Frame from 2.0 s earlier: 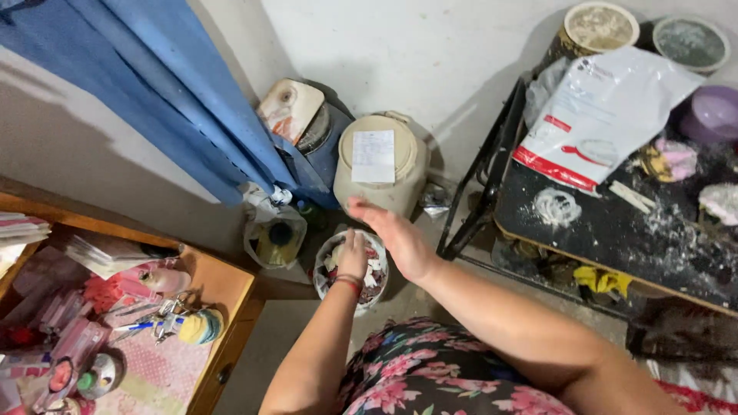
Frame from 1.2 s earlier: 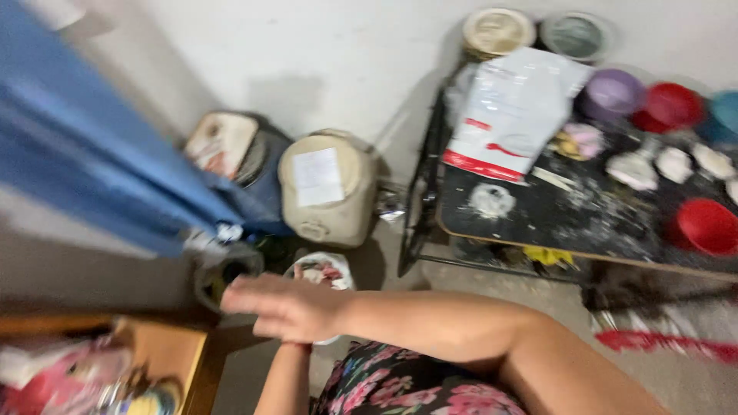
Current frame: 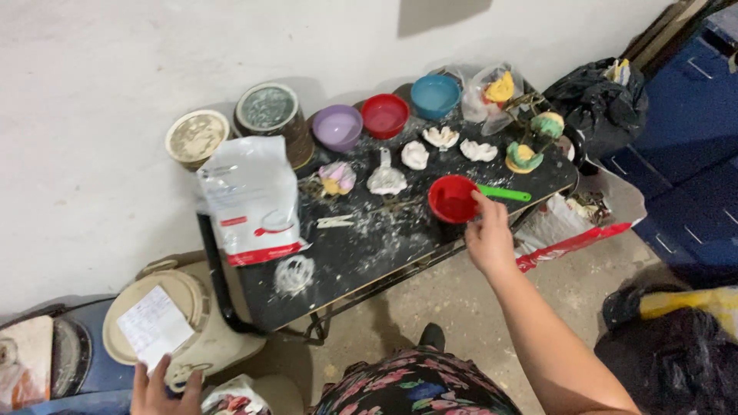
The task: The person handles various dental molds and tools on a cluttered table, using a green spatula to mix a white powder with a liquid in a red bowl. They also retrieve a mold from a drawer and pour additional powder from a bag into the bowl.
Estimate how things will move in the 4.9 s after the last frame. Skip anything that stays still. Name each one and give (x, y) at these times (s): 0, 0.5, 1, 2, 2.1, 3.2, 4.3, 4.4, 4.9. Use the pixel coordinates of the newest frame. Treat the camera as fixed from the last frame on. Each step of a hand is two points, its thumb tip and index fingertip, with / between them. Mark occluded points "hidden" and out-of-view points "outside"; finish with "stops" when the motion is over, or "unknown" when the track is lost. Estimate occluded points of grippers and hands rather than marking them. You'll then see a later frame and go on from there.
articulator with green and yellow dental casts: (535, 142) (535, 142) (535, 142) (536, 143) (535, 143) (528, 138) (505, 147) (505, 147) (476, 177)
left hand: (197, 373)/(164, 357) (396, 233)/(389, 215) (380, 215)/(384, 204) (369, 222)/(369, 211) (369, 225)/(370, 215) (513, 131)/(494, 91) (509, 137)/(498, 94) (505, 135)/(497, 98) (472, 143)/(471, 135)
right hand: (470, 229)/(471, 196) (469, 222)/(471, 209) (466, 223)/(468, 208) (554, 139)/(545, 140) (552, 140)/(545, 141) (527, 137)/(525, 157) (507, 141)/(506, 156) (507, 144)/(506, 162) (480, 164)/(475, 182)

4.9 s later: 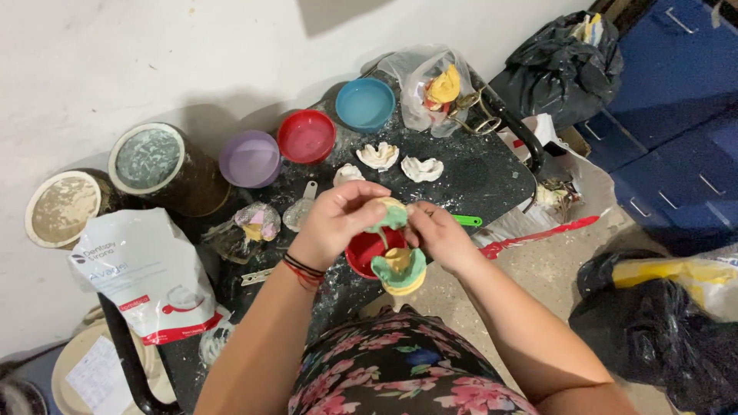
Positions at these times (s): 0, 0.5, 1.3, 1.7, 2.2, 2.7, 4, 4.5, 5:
articulator with green and yellow dental casts: (395, 244) (424, 230) (346, 127) (365, 75) (362, 99) (370, 107) stops
left hand: (385, 208)/(386, 192) (430, 242)/(424, 211) (281, 314)/(276, 296) (237, 364)/(231, 349) (235, 370)/(232, 357) (260, 358)/(259, 343) (604, 180)/(604, 164) (668, 97)/(652, 87) unknown
right hand: (408, 211)/(405, 231) (439, 181)/(436, 198) (366, 112)/(376, 118) (380, 66)/(393, 72) (367, 98)/(384, 106) (393, 115)/(400, 107) (720, 182)/(696, 184) (663, 176)/(659, 177) outside

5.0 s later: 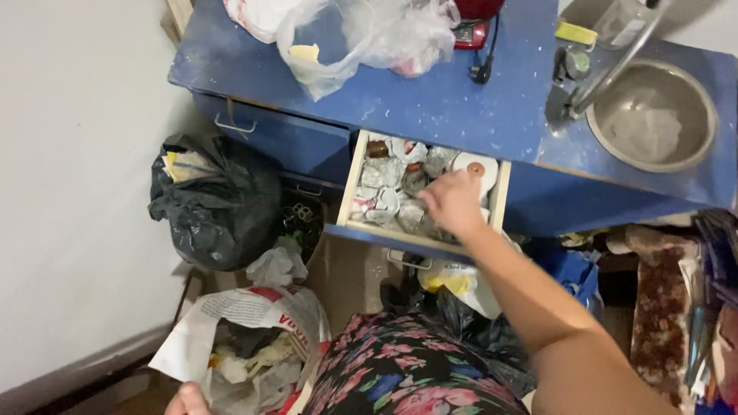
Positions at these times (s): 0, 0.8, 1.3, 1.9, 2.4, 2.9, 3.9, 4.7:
full-palate metal impression tray: hidden (432, 159) (270, 371) outside hidden hidden hidden hidden
right hand: (419, 188)/(431, 201) (443, 157)/(444, 162) (271, 349)/(276, 352) (241, 374)/(238, 359) (321, 358)/(322, 347) (381, 261)/(390, 260) (414, 198)/(410, 192) (406, 201)/(402, 200)

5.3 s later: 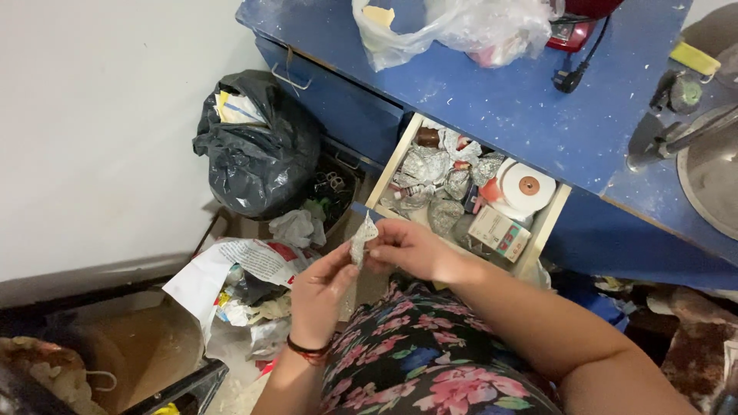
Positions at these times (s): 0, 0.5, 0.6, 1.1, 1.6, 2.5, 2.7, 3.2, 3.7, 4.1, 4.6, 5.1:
U-shaped metal impression tray: (363, 240) (342, 254) (335, 254) (341, 250) (341, 257) outside outside outside outside outside outside outside
perforated metal impression tray: (404, 201) (401, 203) (407, 194) (425, 178) (411, 199) hidden hidden hidden hidden hidden hidden hidden
left hand: (357, 269)/(350, 241) (329, 261)/(330, 249) (324, 264)/(325, 252) (331, 265)/(331, 252) (335, 266)/(332, 253) outside outside outside outside outside outside outside
right hand: (373, 252)/(370, 253) (407, 215)/(409, 216) (422, 197)/(423, 202) (442, 172)/(453, 190) (425, 193)/(427, 199) outside outside outside outside outside outside outside

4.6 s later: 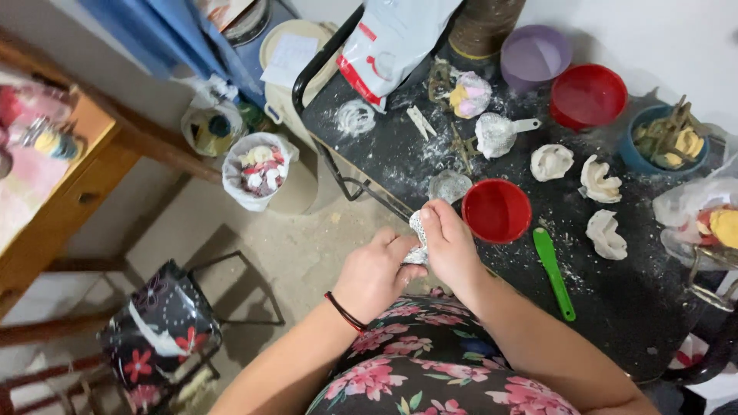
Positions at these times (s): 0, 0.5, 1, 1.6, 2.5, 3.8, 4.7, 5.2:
U-shaped metal impression tray: (419, 240) (389, 163) (401, 150) (395, 141) stops
white and red powder bag: (394, 46) (394, 46) (394, 46) (394, 46) (394, 40) (628, 252) (567, 228) (569, 223)
left hand: (420, 273)/(415, 245) (369, 173)/(372, 176) (385, 147)/(384, 149) (364, 138)/(358, 135) outside (573, 164)/(571, 153) (494, 188)/(487, 176) (494, 183)/(481, 176)
right hand: (425, 211)/(420, 217) (385, 154)/(421, 159) (467, 193)/(472, 195) (494, 255)/(505, 241) outside (594, 315)/(627, 306) (634, 292)/(661, 273) (636, 287)/(665, 266)

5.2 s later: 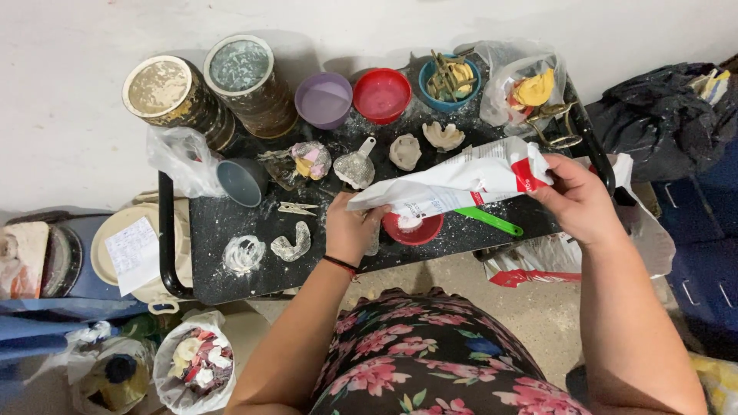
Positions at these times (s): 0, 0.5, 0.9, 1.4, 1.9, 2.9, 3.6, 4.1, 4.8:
white and red powder bag: (454, 183) (451, 182) (449, 182) (447, 181) (448, 178) (449, 175) stops

